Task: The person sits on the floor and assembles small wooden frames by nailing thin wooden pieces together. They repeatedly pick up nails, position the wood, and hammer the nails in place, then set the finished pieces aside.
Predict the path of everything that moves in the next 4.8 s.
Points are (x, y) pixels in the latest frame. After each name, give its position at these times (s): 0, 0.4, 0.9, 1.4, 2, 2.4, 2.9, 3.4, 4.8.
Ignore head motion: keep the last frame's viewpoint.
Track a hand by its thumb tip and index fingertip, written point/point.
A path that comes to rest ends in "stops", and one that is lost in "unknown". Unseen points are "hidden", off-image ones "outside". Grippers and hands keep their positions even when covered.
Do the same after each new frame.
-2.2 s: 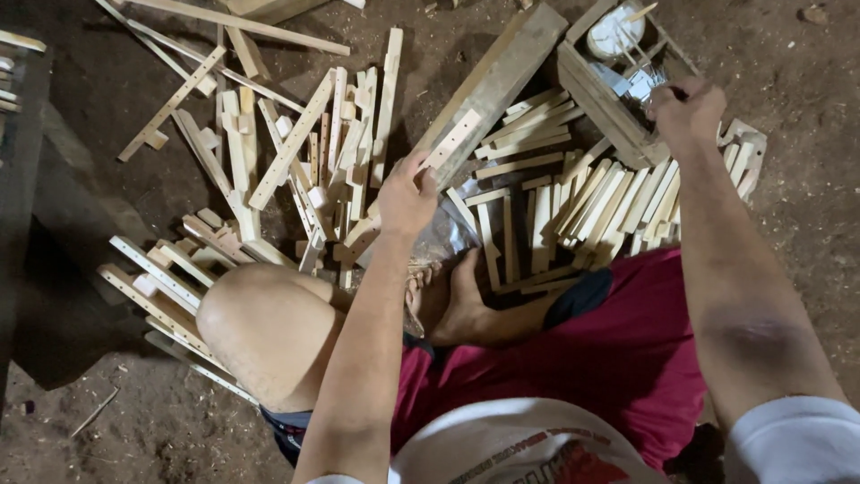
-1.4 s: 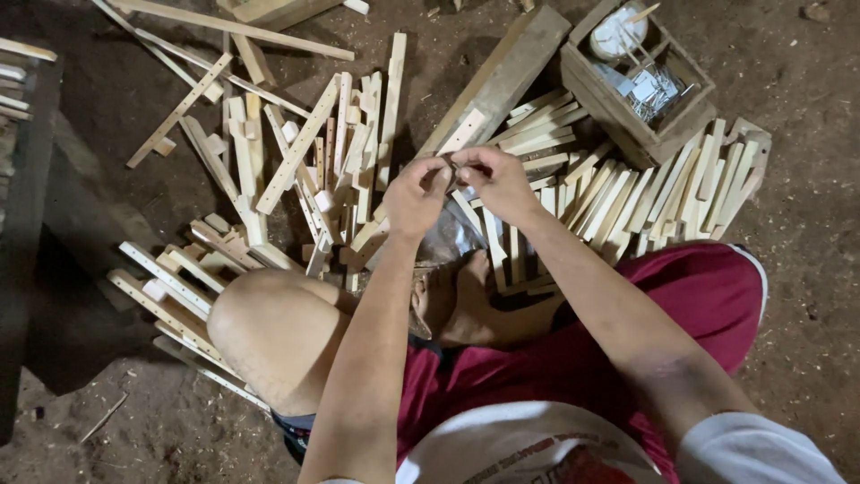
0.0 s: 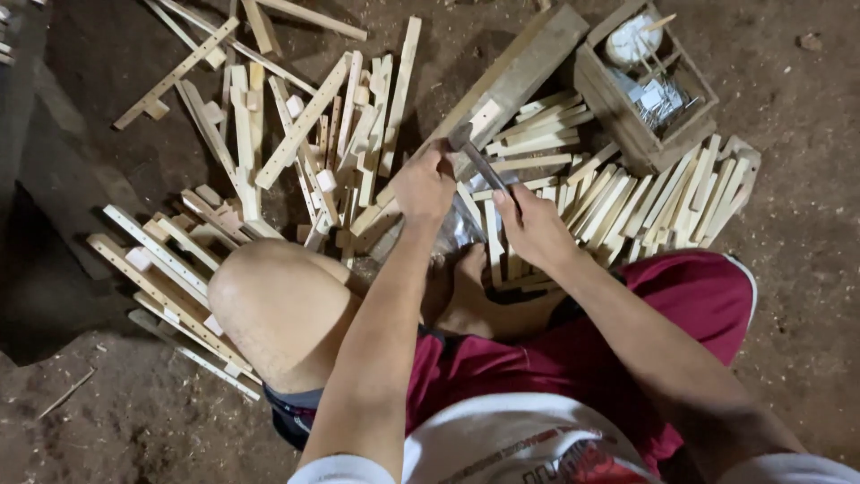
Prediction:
metal hammer: (481, 164) (485, 162) (495, 177) (481, 162) (539, 159) (540, 188) (542, 193) stops
drilled wooden strip with blocks: (433, 165) (427, 164) (427, 163) (427, 163) (426, 159) (404, 154) (438, 165) (430, 159) (417, 173)
small steel nail: hidden hidden hidden hidden hidden hidden hidden (661, 110) (450, 159)
left hand: (446, 158)/(441, 176) (452, 152)/(443, 175) (459, 160)/(451, 134) (453, 166)/(447, 167) (443, 166)/(430, 150) (385, 147)/(380, 145) (476, 184)/(449, 146) (448, 166)/(433, 146) (452, 166)/(449, 161)
right hand: (504, 195)/(506, 214) (500, 193)/(507, 210) (509, 202)/(505, 209) (488, 191)/(506, 204) (548, 190)/(529, 206) (534, 191)/(541, 212) (544, 137)/(531, 151) (652, 118)/(647, 113) (456, 156)/(453, 151)

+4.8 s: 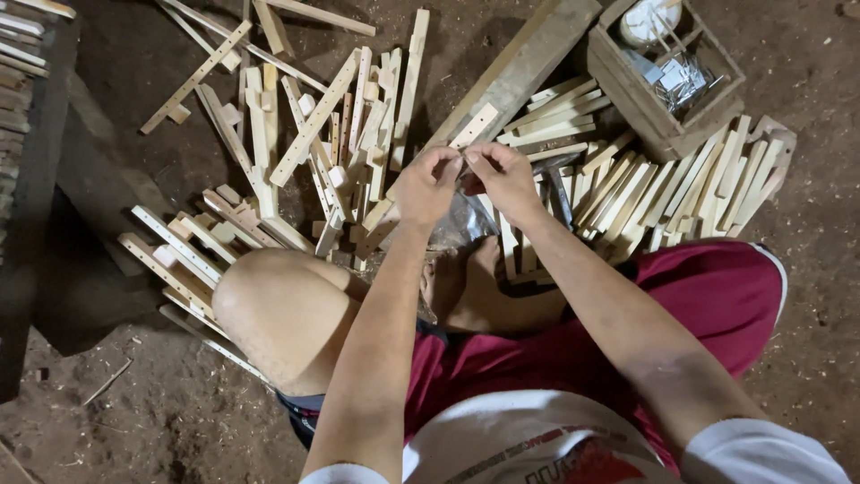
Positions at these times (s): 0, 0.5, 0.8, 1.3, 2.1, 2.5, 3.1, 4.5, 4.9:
metal hammer: (558, 191) (558, 191) (562, 179) (553, 162) (490, 166) (487, 165) (504, 171) (544, 193) (544, 193)
drilled wooden strip with blocks: (430, 169) (435, 166) (434, 167) (434, 166) (433, 167) (436, 168) (435, 168) (373, 189) (206, 270)
left hand: (465, 162)/(462, 157) (457, 153)/(459, 148) (450, 150)/(455, 147) (456, 155)/(457, 148) (453, 162)/(458, 148) (461, 170)/(450, 160) (461, 170)/(452, 154) (406, 196)/(384, 199) (245, 259)/(224, 269)
right hand: (468, 152)/(465, 147) (477, 151)/(473, 154) (565, 202)/(572, 200) (545, 191)/(546, 195) (506, 192)/(512, 210) (506, 193)/(503, 208) (515, 197)/(505, 197) (381, 240)/(395, 235) (296, 287)/(299, 272)

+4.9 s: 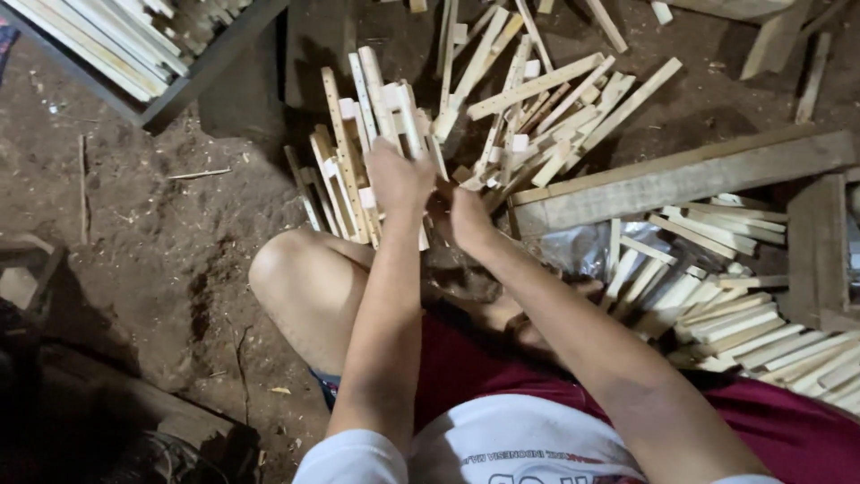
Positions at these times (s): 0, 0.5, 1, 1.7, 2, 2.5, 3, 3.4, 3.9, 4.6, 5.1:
drilled wooden strip with blocks: (392, 145) (383, 118) stops
long wooden strip with blocks: (585, 130) (585, 130) (586, 127) (652, 138) (648, 182) (643, 186) (639, 193) (646, 188) (635, 196) stops
short pale wooden stick: (621, 278) (621, 278) (621, 278) (621, 278) (621, 278) (621, 278) (621, 278) (621, 278) (682, 267) (701, 239) (701, 235)
left hand: (424, 158)/(400, 155) (467, 140)/(476, 146) (564, 168)/(553, 154) (591, 191)/(582, 184) (568, 210)/(568, 204) (584, 214)/(580, 199) (612, 210)/(615, 206) (637, 212)/(645, 207) (660, 257)/(656, 244) (692, 247)/(684, 255) (709, 247)/(692, 226)
right hand: (434, 209)/(441, 199) (508, 203)/(510, 188) (618, 262)/(612, 267) (656, 258)/(647, 252) (657, 264)/(650, 261) (653, 276)/(644, 276) (721, 290)/(719, 298) (642, 284)/(641, 288) (687, 260)/(679, 269) outside outside

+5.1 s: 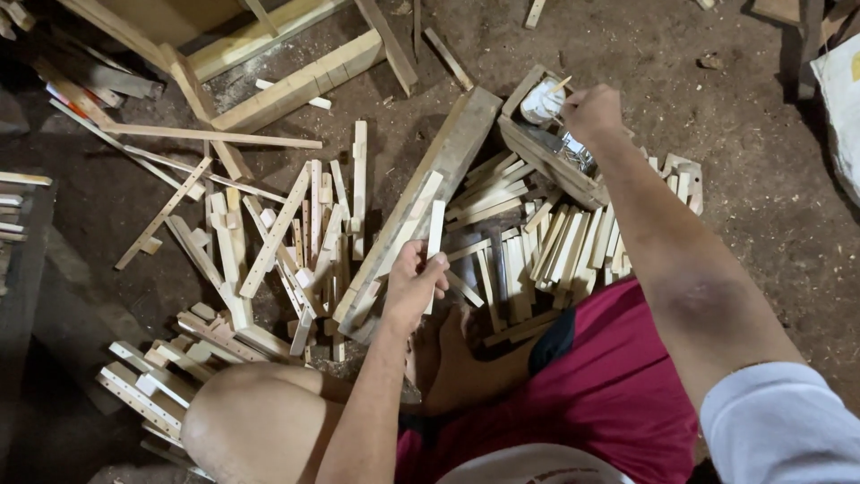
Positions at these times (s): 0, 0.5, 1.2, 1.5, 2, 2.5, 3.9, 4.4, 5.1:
short pale wooden stick: (433, 253) (430, 254) (438, 252) (439, 257) (441, 260) (429, 255) (404, 244) (401, 220) (401, 229)
thin glue applicator stick: (560, 108) (555, 107) (475, 208) (478, 212) (478, 217) (474, 233) (447, 299) (558, 104) (558, 113)
left hand: (443, 256)/(432, 243) (433, 252)/(431, 240) (431, 247)/(439, 233) (433, 250)/(441, 237) (438, 252)/(448, 239) (426, 245)/(439, 233) (402, 237)/(409, 225) (405, 237)/(399, 224) (421, 231)/(399, 213)
right hand: (581, 116)/(558, 120) (579, 117)/(560, 131) (494, 218)/(491, 212) (492, 216)/(491, 208) (497, 227)/(494, 225) (493, 232)/(491, 229) (463, 306)/(457, 297) (556, 105)/(564, 91) (577, 156)/(576, 148)

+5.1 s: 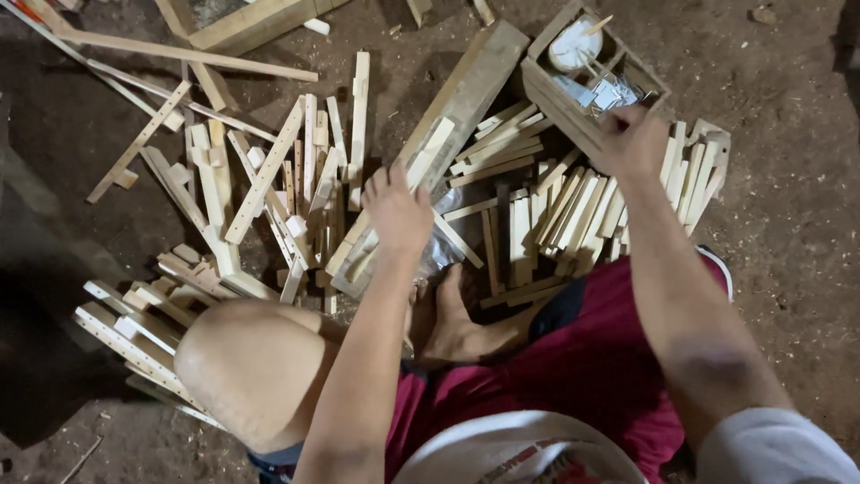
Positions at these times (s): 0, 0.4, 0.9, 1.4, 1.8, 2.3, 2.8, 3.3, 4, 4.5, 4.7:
metal hammer: (504, 219) (504, 219) (504, 219) (504, 219) (504, 219) (504, 219) (501, 215) (511, 200) (458, 195) (451, 192) (472, 179)
short pale wooden stick: (403, 186) (404, 192) (402, 196) (403, 198) (401, 200) (400, 200) (402, 204) (400, 202) (398, 209) stops
small steel nail: hidden hidden (613, 108) (535, 166) (480, 200) (434, 175) (422, 172) (421, 169) (422, 170) (421, 173) hidden
left hand: (424, 189)/(402, 168) (432, 173)/(414, 160) (414, 185)/(412, 165) (429, 184)/(412, 170) (429, 183)/(415, 171) (435, 177)/(430, 166) (418, 174)/(424, 167) (422, 175)/(424, 163) (424, 178)/(420, 171) (420, 184)/(419, 180) (434, 183)/(414, 177)
right hand: (602, 119)/(603, 109) (600, 119)/(626, 124) (622, 118)/(615, 119) (535, 173)/(532, 163) (478, 201)/(480, 192) (441, 182)/(436, 176) (489, 202)/(493, 197) (507, 217)/(511, 226) (477, 229)/(469, 232) (463, 222)/(464, 234) (486, 211)/(472, 225)

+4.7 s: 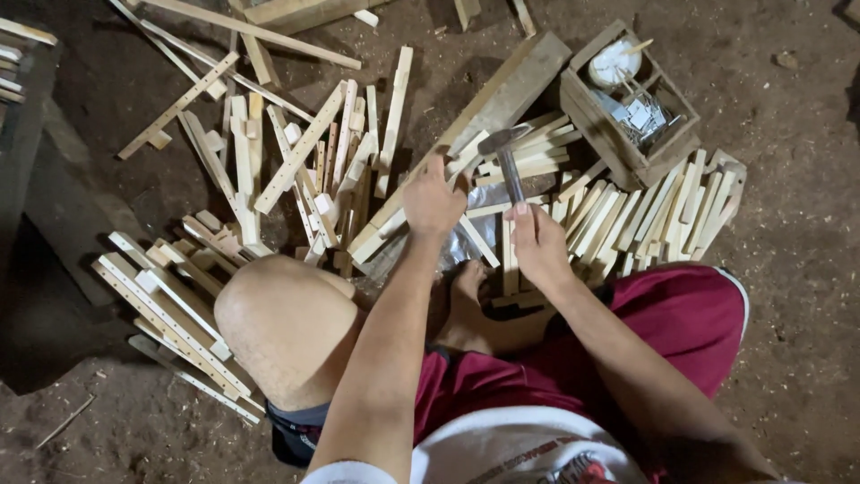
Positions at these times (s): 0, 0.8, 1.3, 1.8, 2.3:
metal hammer: (511, 175) (498, 175) (501, 172) (485, 184) (507, 180)
right hand: (522, 206)/(504, 220) (518, 205)/(496, 222) (522, 197)/(500, 221) (500, 215)/(494, 226) (520, 217)/(500, 224)

